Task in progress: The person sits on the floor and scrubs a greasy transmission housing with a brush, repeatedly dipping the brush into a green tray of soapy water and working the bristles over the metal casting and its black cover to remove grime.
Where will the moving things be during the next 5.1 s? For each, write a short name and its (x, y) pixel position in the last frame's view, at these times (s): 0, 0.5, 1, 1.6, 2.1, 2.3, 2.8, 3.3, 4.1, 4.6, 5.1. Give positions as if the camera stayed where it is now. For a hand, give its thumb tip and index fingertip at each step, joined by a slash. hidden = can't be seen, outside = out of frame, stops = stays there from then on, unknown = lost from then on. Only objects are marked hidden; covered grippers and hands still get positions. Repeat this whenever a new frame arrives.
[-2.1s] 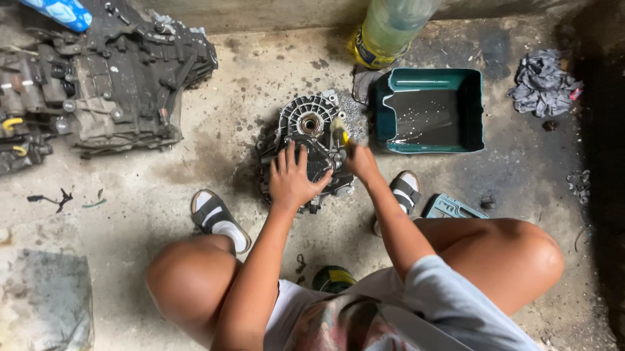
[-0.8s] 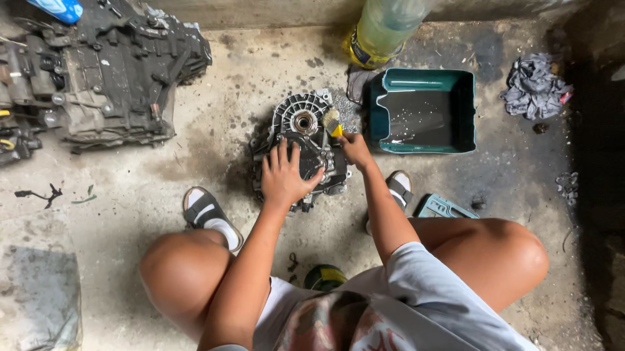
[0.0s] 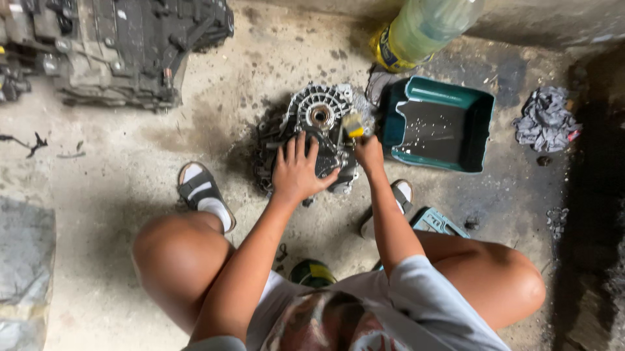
yellow-handled paintbrush: (355, 130) (354, 129) (355, 139) (377, 136) (372, 173) (373, 173) (371, 186) (378, 200) (329, 34) (439, 81) (470, 141)
metal transmission housing with black cover: (311, 143) (311, 143) (311, 143) (311, 143) (311, 143) (311, 143) (310, 146) (314, 167) (319, 113) (317, 99) (320, 99)
left hand: (336, 172)/(311, 140) (337, 171)/(312, 138) (336, 171)/(312, 138) (335, 163)/(309, 135) (306, 136)/(298, 128) (277, 111)/(272, 109) (315, 89)/(298, 82) (342, 88)/(325, 86) (247, 116)/(247, 122) (266, 77)/(253, 78) (278, 78)/(257, 73)
right hand: (353, 126)/(357, 133) (353, 131)/(357, 134) (351, 139)/(361, 145) (376, 140)/(378, 139) (365, 172)/(366, 186) (360, 169)/(358, 182) (363, 171)/(352, 178) (368, 182)/(354, 193) (321, 38)/(327, 43) (432, 95)/(437, 100) (459, 151)/(469, 155)

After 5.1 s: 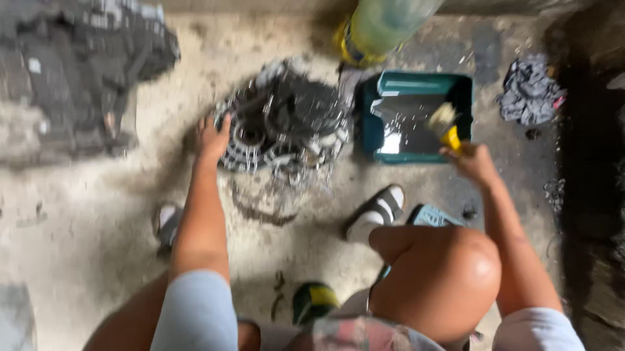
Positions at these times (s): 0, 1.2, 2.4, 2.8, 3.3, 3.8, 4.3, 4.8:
yellow-handled paintbrush: (449, 135) (413, 98) (343, 150) (348, 149) (336, 154) (338, 154) (338, 154) (365, 162)
left hand: (234, 106)/(211, 102) (215, 113)/(195, 99) (275, 190)/(260, 176) (270, 199)/(255, 184) (266, 200)/(255, 188) (275, 204)/(259, 191) (266, 202)/(253, 184) (253, 202)/(239, 187)
right hand: (440, 147)/(451, 149) (425, 111)/(430, 113) (344, 151)/(339, 153) (348, 148)/(342, 150) (330, 155)/(324, 155) (339, 153)/(338, 162) (337, 155)/(335, 162) (361, 164)/(360, 168)

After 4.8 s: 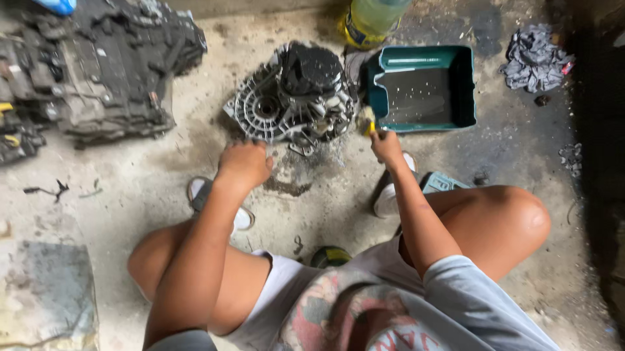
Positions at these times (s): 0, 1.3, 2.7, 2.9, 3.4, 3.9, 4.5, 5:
yellow-handled paintbrush: (371, 126) (362, 107) (356, 104) stops
left hand: (271, 159)/(259, 148) (281, 157)/(268, 150) (299, 154)/(291, 141) (300, 158)/(289, 142) (292, 162)/(277, 146) (289, 160)/(280, 146) (295, 163)/(282, 147) (294, 163)/(279, 149)
right hand: (368, 127)/(367, 132) (360, 114)/(362, 111) (347, 111)/(354, 106) (339, 118)/(354, 102) (343, 112)/(352, 111) (344, 115)/(346, 107) (343, 108)/(344, 109) (344, 101)/(347, 102)

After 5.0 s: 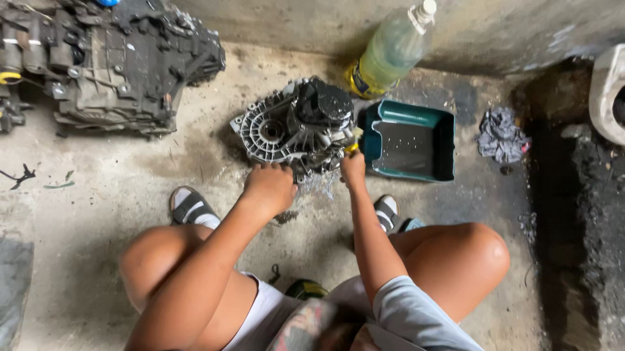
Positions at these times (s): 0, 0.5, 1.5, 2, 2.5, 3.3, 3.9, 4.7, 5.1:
yellow-handled paintbrush: (353, 145) (355, 151) (363, 148) (363, 148) (354, 142) (339, 154) (340, 151) (344, 148) (338, 153)
right hand: (348, 141)/(349, 143) (350, 150)/(348, 150) (359, 146)/(356, 143) (361, 150)/(364, 147) (359, 157)/(362, 155) (344, 166)/(347, 163) (343, 161)/(345, 166) (348, 164)/(348, 147) (344, 169)/(344, 148)

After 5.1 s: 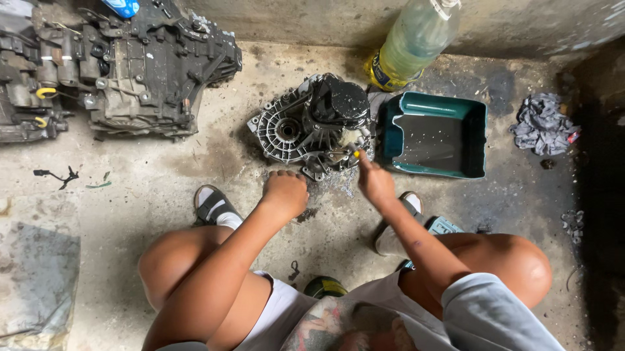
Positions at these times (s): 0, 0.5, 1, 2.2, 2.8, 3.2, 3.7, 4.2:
yellow-handled paintbrush: (356, 151) (355, 147) (363, 143) (404, 134) (359, 144) (366, 144) (360, 139) (382, 160)
left hand: (305, 196)/(294, 179) (314, 194)/(304, 177) (321, 197)/(316, 183) (310, 198)/(301, 182) (314, 196)/(306, 180) stops
right hand: (363, 168)/(363, 146) (368, 160)/(363, 145) (372, 160)/(367, 144) (404, 148)/(405, 138) (365, 155)/(363, 144) (377, 153)/(374, 144) (371, 145)/(377, 145) (385, 165)/(388, 166)

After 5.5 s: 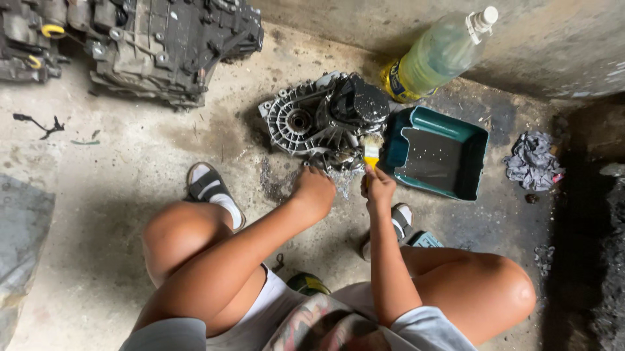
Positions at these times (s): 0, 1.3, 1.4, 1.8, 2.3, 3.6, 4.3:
yellow-handled paintbrush: (371, 158) (372, 156) (365, 156) (366, 155) (365, 154) (473, 140) (431, 173)
left hand: (323, 195)/(323, 176) (321, 196)/(321, 178) (321, 195)/(320, 178) (322, 196)/(323, 179) (319, 193)/(318, 177) (310, 200)/(305, 182) (287, 200)/(277, 187)
right hand: (361, 161)/(356, 166) (365, 159)/(360, 164) (365, 158)/(360, 165) (366, 156)/(367, 161) (368, 156)/(367, 165) (470, 151)/(475, 153) (424, 177)/(429, 180)

